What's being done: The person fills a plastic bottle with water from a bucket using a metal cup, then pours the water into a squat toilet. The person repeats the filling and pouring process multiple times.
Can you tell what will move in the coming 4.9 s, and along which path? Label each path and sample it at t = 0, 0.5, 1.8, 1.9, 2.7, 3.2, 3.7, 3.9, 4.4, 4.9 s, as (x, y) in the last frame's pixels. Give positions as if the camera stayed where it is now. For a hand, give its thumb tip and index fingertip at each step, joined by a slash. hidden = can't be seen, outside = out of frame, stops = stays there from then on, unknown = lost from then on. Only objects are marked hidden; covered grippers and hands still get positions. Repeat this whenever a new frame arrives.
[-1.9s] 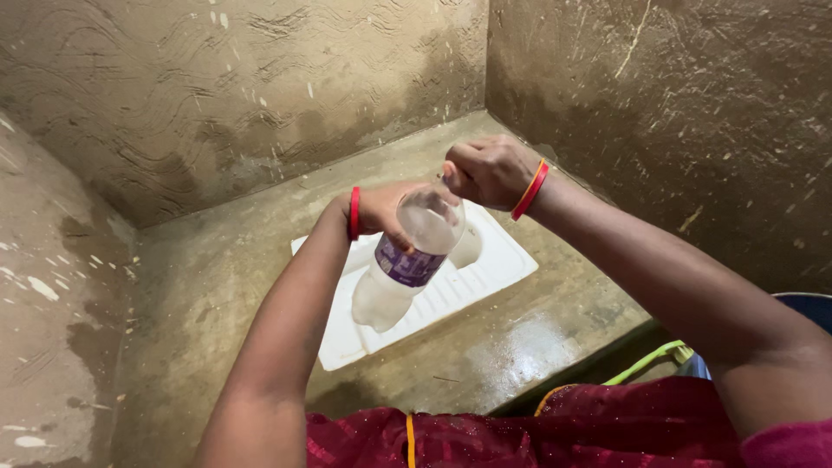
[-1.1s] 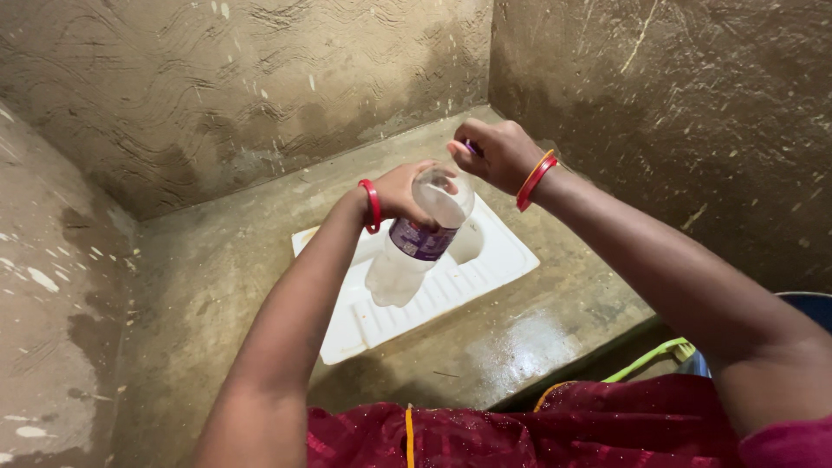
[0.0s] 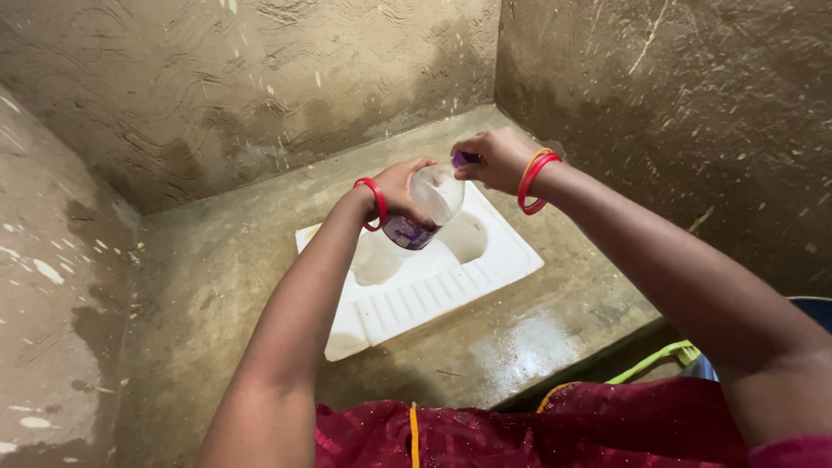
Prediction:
clear plastic bottle with purple label: (410, 227) (412, 229) (467, 264) (473, 270) (528, 283) (537, 300) (541, 306) stops
purple bottle cap: (464, 159) (457, 152) (498, 197) (505, 204) hidden hidden hidden hidden hidden hidden
left hand: (429, 227)/(439, 168) (428, 222)/(434, 167) (487, 259)/(491, 199) (494, 264)/(496, 207) (555, 265)/(537, 224) (564, 292)/(541, 230) (572, 296)/(555, 238) stops
right hand: (454, 178)/(455, 161) (442, 167)/(449, 136) (499, 204)/(493, 196) (506, 209)/(498, 201) (518, 214)/(542, 208) (552, 241)/(537, 231) (547, 236)/(563, 232) (566, 240)/(556, 232) (573, 238)/(562, 232) (570, 242)/(557, 236)

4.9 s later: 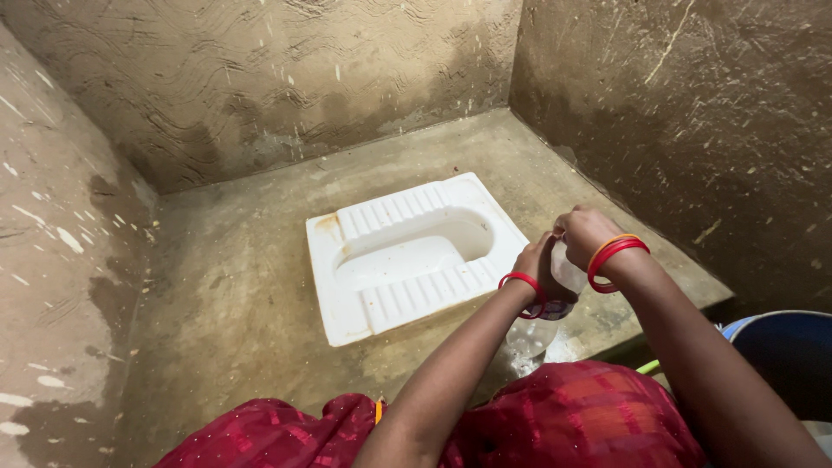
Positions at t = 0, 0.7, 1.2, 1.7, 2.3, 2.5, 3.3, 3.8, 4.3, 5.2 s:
clear plastic bottle with purple label: (546, 304) (545, 294) (544, 299) (547, 299) (545, 296) (544, 297) (545, 302) (590, 304) (633, 317) (702, 346)
purple bottle cap: hidden (595, 217) hidden hidden hidden hidden hidden hidden hidden (592, 320)
left hand: (576, 297)/(559, 239) (567, 291)/(546, 230) (572, 292)/(553, 232) (574, 295)/(555, 233) (569, 292)/(550, 231) (568, 293)/(549, 231) (575, 296)/(555, 232) (614, 317)/(618, 248) (666, 352)/(674, 285) (741, 392)/(764, 328)
right hand: (574, 240)/(560, 233) (592, 221)/(591, 212) (581, 305)/(592, 298) (580, 323)/(593, 318) (577, 320)/(585, 309) (572, 317)/(579, 306) (579, 294)/(590, 281) (639, 279)/(641, 264) (709, 304)/(721, 295) (799, 407)/(812, 401)

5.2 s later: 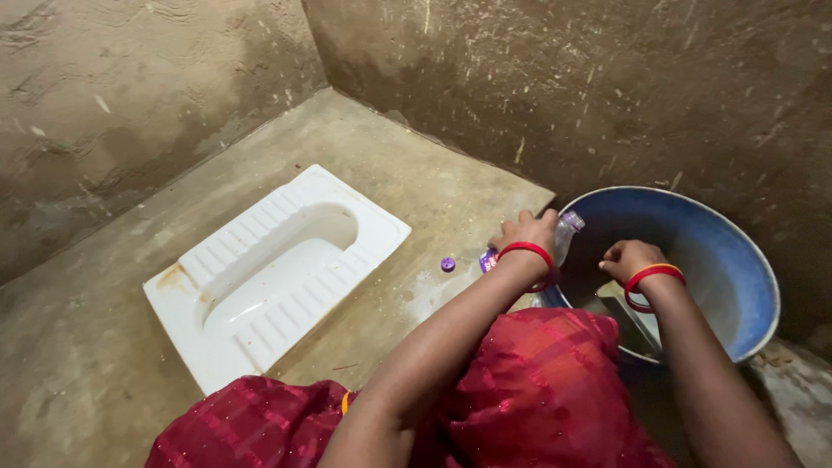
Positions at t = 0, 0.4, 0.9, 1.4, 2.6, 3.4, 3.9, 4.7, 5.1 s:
clear plastic bottle with purple label: (520, 252) (519, 251) (513, 251) (516, 254) (504, 255) (492, 252) (461, 244) (384, 249) (373, 254)
beige rectangular cup: (632, 319) (634, 313) (620, 314) (610, 322) (594, 303) (606, 249) (572, 208) (383, 197) (353, 181)
left hand: (553, 276)/(552, 221) (551, 254)/(551, 220) (547, 272)/(547, 223) (549, 278)/(548, 224) (537, 277)/(530, 222) (525, 275)/(513, 214) (502, 259)/(485, 199) (406, 255)/(379, 200) (396, 249)/(364, 201)
right hand: (603, 266)/(609, 259) (626, 298)/(632, 271) (614, 310)/(613, 286) (601, 321)/(599, 303) (614, 306)/(638, 299) (642, 243)/(668, 236) (624, 190)/(645, 190) (465, 185)/(482, 177) (429, 170)/(444, 161)

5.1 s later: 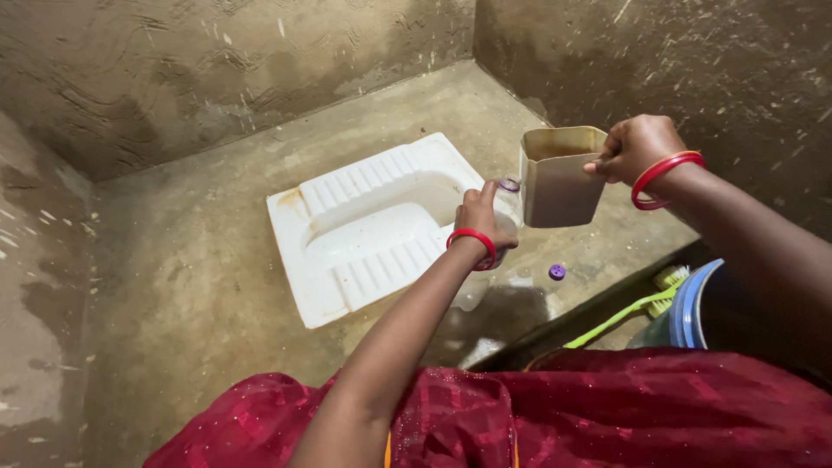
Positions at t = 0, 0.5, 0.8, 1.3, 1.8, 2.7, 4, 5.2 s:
clear plastic bottle with purple label: (489, 242) (499, 237) (504, 238) (505, 245) (502, 246) (508, 244) (505, 240) (499, 242)
beige rectangular cup: (563, 177) (571, 169) (577, 174) (580, 198) (584, 224) (572, 234) (573, 235) (565, 151)
left hand: (516, 244)/(498, 184) (527, 239)/(504, 181) (531, 240)/(507, 180) (543, 229)/(510, 187) (539, 232)/(507, 186) (545, 240)/(517, 190) (539, 238)/(510, 188) (534, 231)/(498, 183)
right hand: (588, 171)/(609, 166) (596, 163)/(615, 151) (607, 163)/(622, 145) (602, 195)/(621, 192) (599, 224)/(618, 222) (581, 239)/(600, 232) (572, 253)/(587, 223) (569, 171)/(573, 126)

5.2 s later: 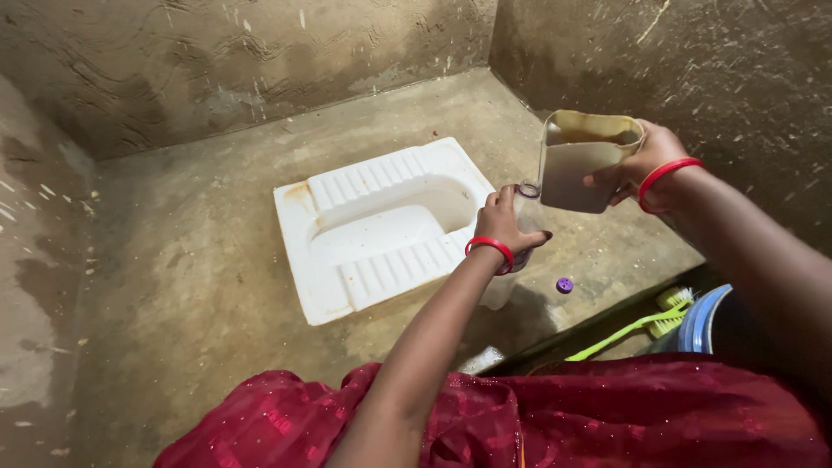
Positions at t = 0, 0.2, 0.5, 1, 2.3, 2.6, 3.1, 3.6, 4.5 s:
beige rectangular cup: (586, 161) (584, 172) (587, 177) (594, 170) (600, 160) (601, 158) (600, 154) stops
right hand: (590, 181)/(596, 137) (587, 193)/(600, 151) (590, 197)/(608, 159) (596, 193)/(615, 149) (604, 180)/(628, 136) (605, 178)/(629, 134) (607, 175)/(630, 131) (609, 172)/(629, 128) (609, 165)/(628, 124)

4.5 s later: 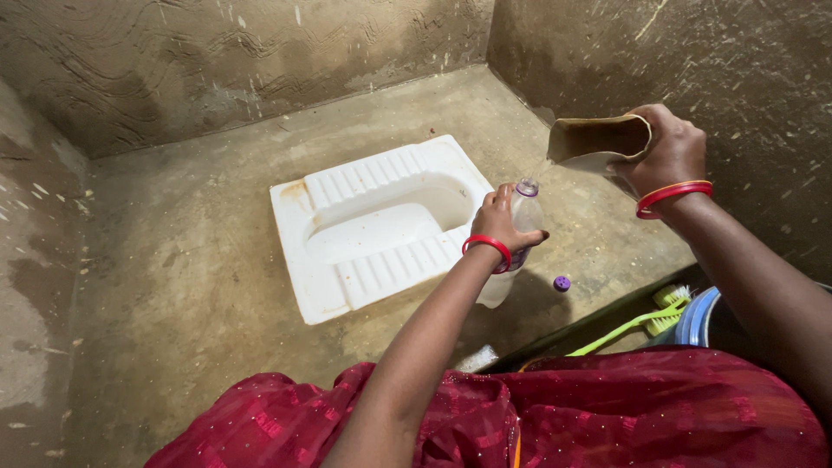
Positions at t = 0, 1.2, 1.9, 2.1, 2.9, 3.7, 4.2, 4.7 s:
beige rectangular cup: (598, 146) (595, 143) (589, 140) (589, 140) (583, 140) (580, 136) stops
right hand: (609, 163)/(629, 121) (609, 155)/(624, 118) (597, 152)/(620, 119) (594, 154)/(618, 114) (593, 149)/(613, 118) (590, 147)/(611, 115) (592, 142)/(610, 113) (592, 143)/(610, 109)

